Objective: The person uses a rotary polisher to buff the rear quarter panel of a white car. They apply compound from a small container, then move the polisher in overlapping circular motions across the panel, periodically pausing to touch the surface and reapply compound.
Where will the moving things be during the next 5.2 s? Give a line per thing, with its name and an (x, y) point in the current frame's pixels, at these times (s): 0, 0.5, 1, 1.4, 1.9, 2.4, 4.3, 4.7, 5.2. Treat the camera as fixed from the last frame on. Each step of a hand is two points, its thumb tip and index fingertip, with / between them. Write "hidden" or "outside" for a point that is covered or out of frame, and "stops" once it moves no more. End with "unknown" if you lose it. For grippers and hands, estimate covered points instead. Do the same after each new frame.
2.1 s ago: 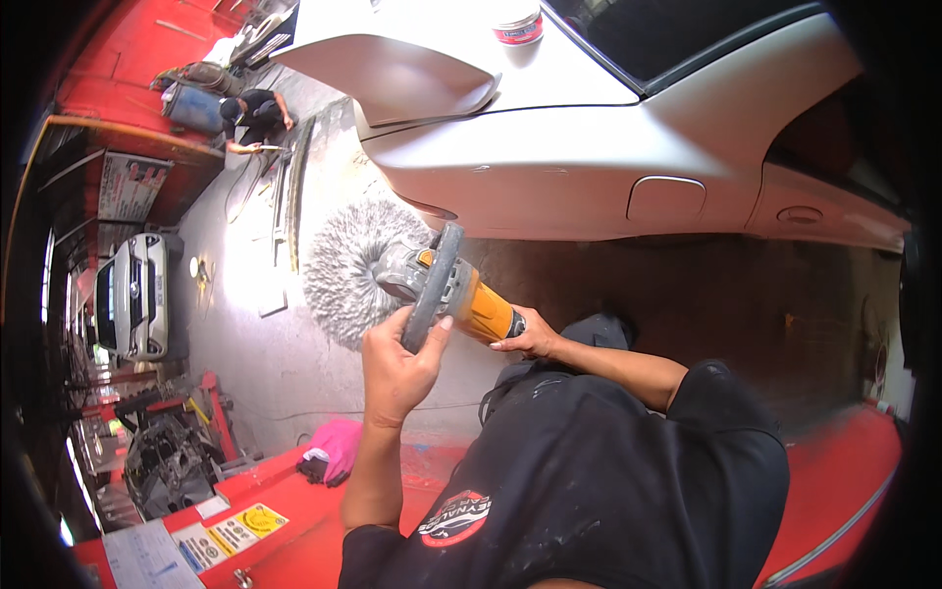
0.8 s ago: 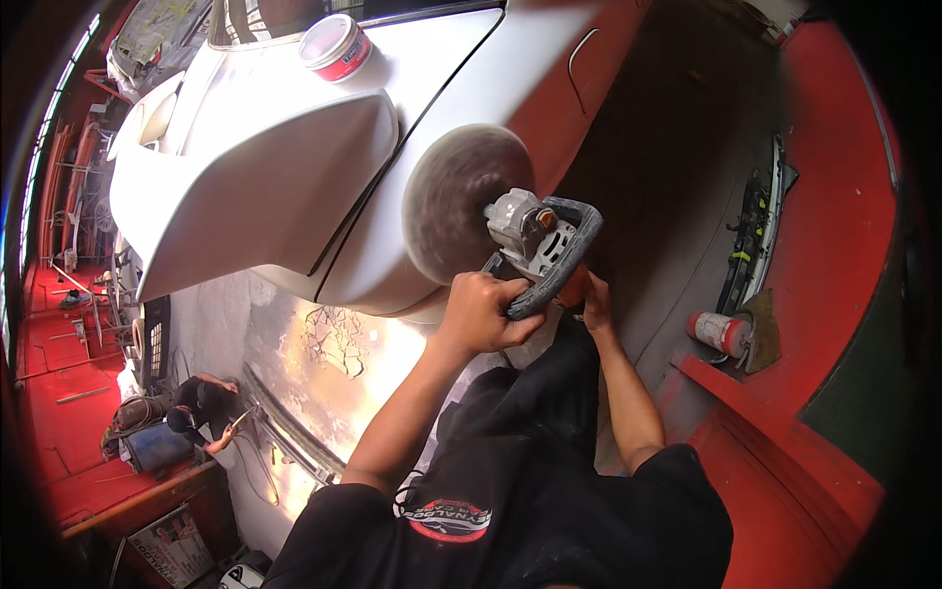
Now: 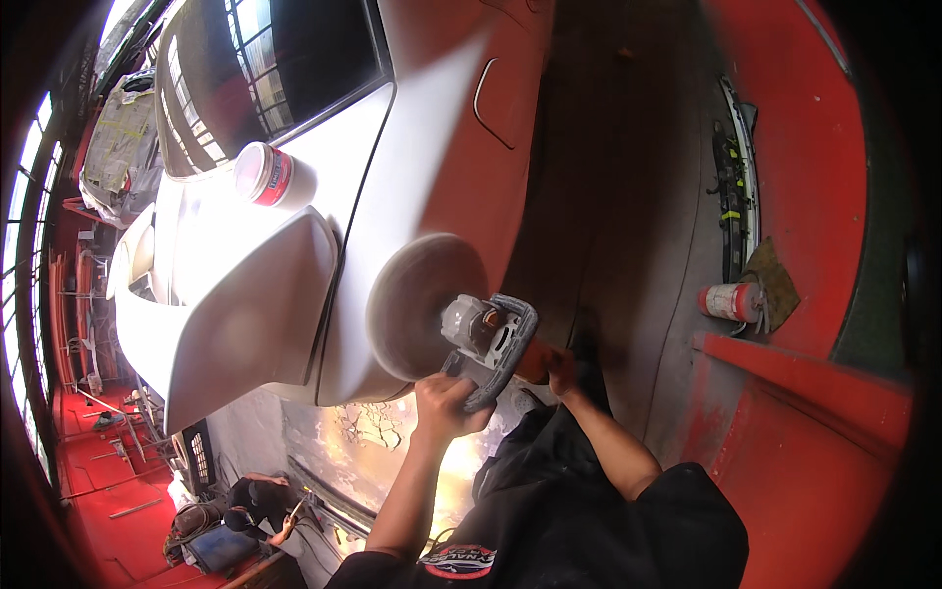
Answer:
orange rotary polisher with wool pad: (471, 324) (518, 186) (477, 331) (409, 435) (455, 403) (502, 285) (504, 333) (473, 402) (530, 287)
left hand: (486, 402)/(467, 401) (554, 244)/(533, 239) (479, 422)/(457, 421) (412, 504)/(398, 499) (470, 476)/(455, 466) (567, 311)/(534, 321) (568, 367)/(539, 372) (532, 446)/(506, 449) (594, 305)/(571, 308)
right hand: (540, 358)/(535, 347) (594, 243)/(579, 237) (556, 371)/(540, 351) (476, 448)/(487, 416) (516, 420)/(504, 399) (549, 337)/(529, 341) (531, 374)/(514, 383) (522, 399)/(500, 404) (559, 330)/(545, 335)

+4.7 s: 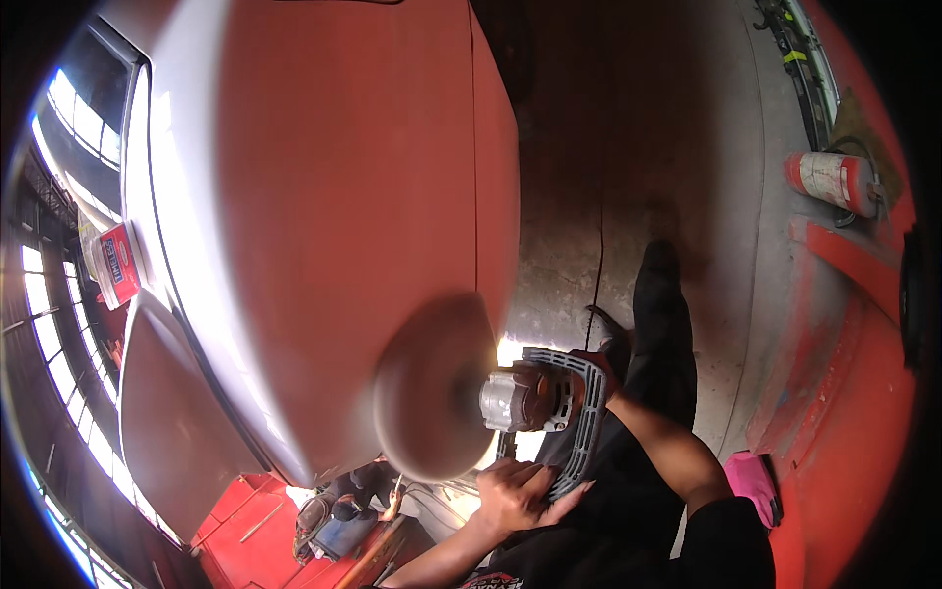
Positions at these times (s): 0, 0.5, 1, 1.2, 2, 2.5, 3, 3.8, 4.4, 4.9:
orange rotary polisher with wool pad: (512, 398) (553, 219) (521, 194) (499, 324) (515, 428) (589, 182) (566, 298) (455, 503) (530, 378) (547, 193)
left hand: (582, 477)/(544, 488) (653, 258)/(611, 271) (657, 256)/(605, 264) (599, 435)/(558, 429) (575, 498)/(557, 484) (682, 283)/(633, 295) (622, 416)/(584, 419) (497, 581)/(479, 568) (585, 500)/(554, 480) (674, 236)/(604, 264)
right hand: (585, 364)/(562, 368) (617, 261)/(601, 270) (599, 248)/(589, 248) (570, 322)/(560, 307) (583, 384)/(557, 381) (651, 271)/(619, 280) (622, 352)/(596, 345) (552, 464)/(551, 428) (601, 365)/(591, 342) (649, 220)/(628, 227)

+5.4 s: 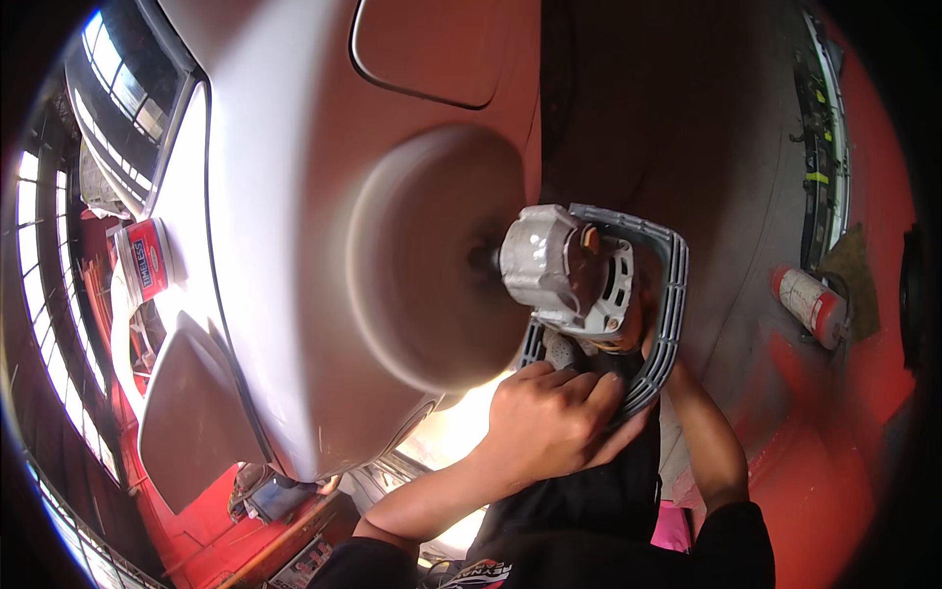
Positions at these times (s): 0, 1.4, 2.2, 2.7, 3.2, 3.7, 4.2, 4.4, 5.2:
orange rotary polisher with wool pad: (545, 265) (456, 436) (454, 374) (473, 422) (581, 201) (513, 344) (419, 454) (382, 477) (442, 425)
left hand: (635, 408)/(591, 409) (504, 534)/(483, 517) (520, 528)/(477, 508) (493, 527)/(466, 521) (638, 384)/(583, 387) (508, 524)/(467, 511) (423, 567)/(399, 551) (405, 565)/(389, 551) (470, 518)/(444, 516)
right hand: (632, 301)/(613, 307) (560, 415)/(548, 397) (621, 382)/(605, 358) (569, 427)/(561, 405) (655, 308)/(633, 285) (575, 416)/(570, 387) (498, 471)/(506, 436) (481, 488)/(483, 456) (520, 422)/(511, 414)

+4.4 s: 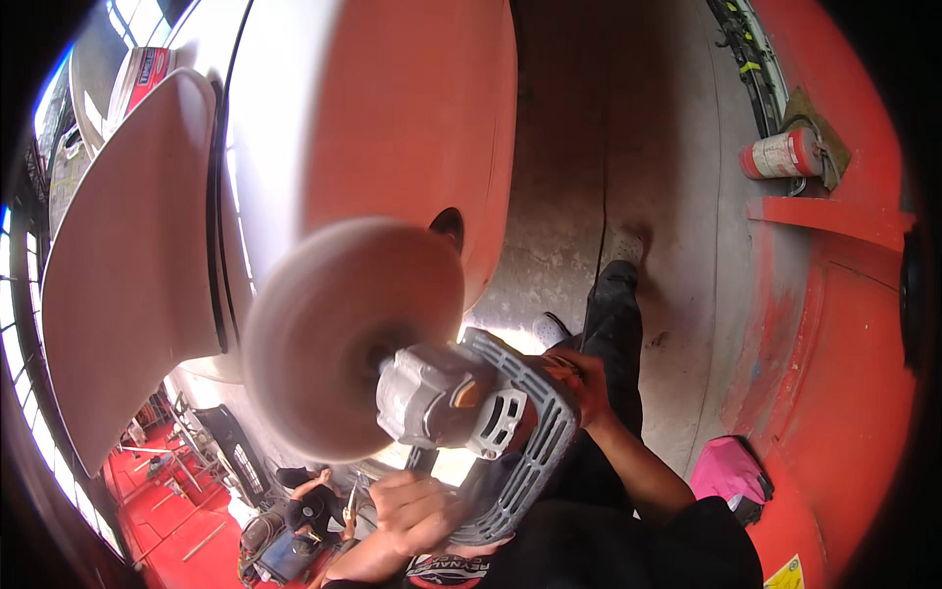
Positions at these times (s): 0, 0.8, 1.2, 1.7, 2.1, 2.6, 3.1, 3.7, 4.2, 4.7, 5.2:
orange rotary polisher with wool pad: (427, 393) (494, 301) (499, 195) (532, 70) (545, 181) (568, 228) (517, 327) (543, 125) outside (518, 84) (506, 230)
left hand: (498, 522)/(467, 501) (581, 382)/(547, 385) (628, 207)/(590, 202) (648, 71)/(614, 73) (655, 216)/(620, 219) (655, 294)/(623, 288) (602, 421)/(570, 418) (645, 137)/(604, 137) outside (594, 124)/(552, 123) (556, 356)/(512, 365)
right hand: (563, 378)/(545, 359) (576, 303)/(558, 311) (574, 242)/(558, 264) (613, 158)/(591, 168) (606, 251)/(590, 248) (609, 296)/(600, 275) (603, 316)/(587, 323) (643, 179)/(624, 204) (649, 39)/(616, 55) (665, 134)/(650, 167) (653, 241)/(656, 252)

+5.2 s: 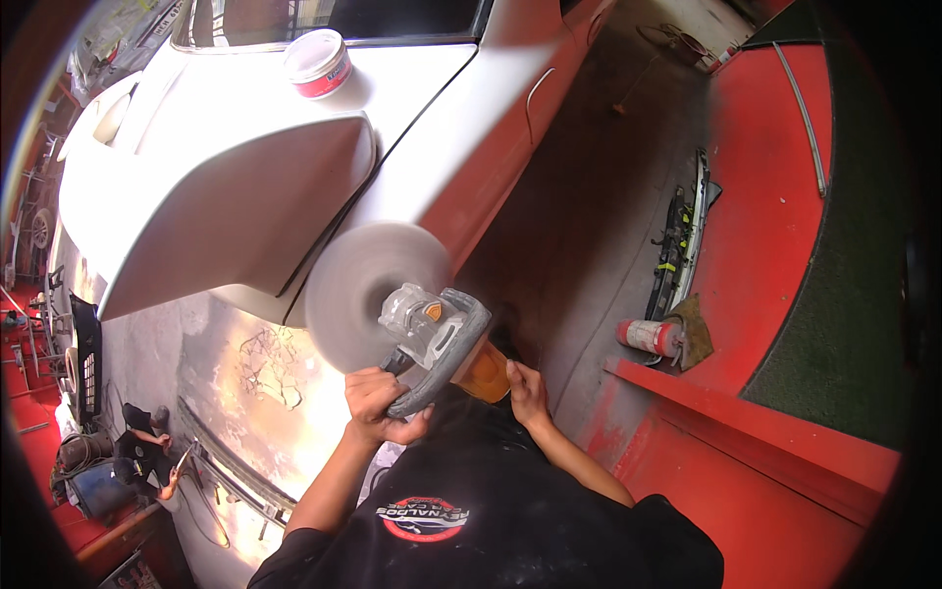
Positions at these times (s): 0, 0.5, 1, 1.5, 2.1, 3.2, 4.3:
orange rotary polisher with wool pad: (421, 321) (445, 259) (525, 131) (551, 119) (467, 239) (410, 331) (548, 110)
left hand: (425, 403)/(400, 399) (455, 331)/(425, 327) (556, 173)/(533, 165) (588, 146)/(566, 143) (492, 325)/(461, 328) (436, 417)/(414, 414) (585, 147)/(561, 146)
right hand: (505, 365)/(507, 371) (516, 332)/(520, 327) (589, 200)/(583, 224) (617, 175)/(603, 191) (559, 291)/(560, 292) (521, 378)/(539, 333) (622, 182)/(612, 189)

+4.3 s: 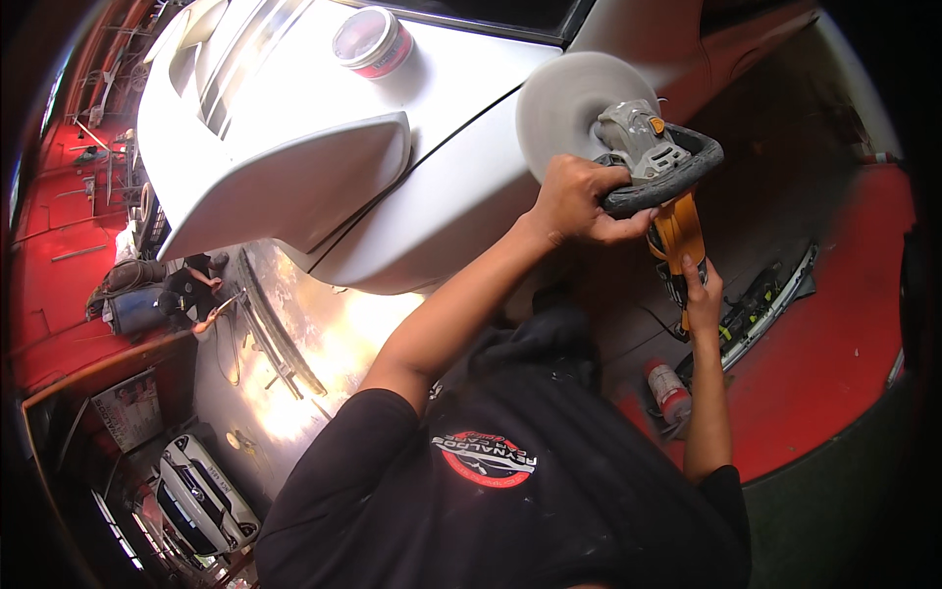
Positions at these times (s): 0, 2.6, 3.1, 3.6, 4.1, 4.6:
orange rotary polisher with wool pad: (636, 144) (512, 238) (389, 299) (440, 285) (520, 243) (562, 223)
left hand: (643, 213)/(618, 199) (525, 344)/(497, 326) (379, 389)/(357, 375) (445, 376)/(421, 360) (541, 329)/(523, 314) (594, 310)/(566, 293)
right hand: (684, 255)/(678, 251) (547, 308)/(543, 289) (439, 332)/(434, 321) (466, 313)/(454, 303) (527, 288)/(507, 282) (562, 283)/(547, 267)

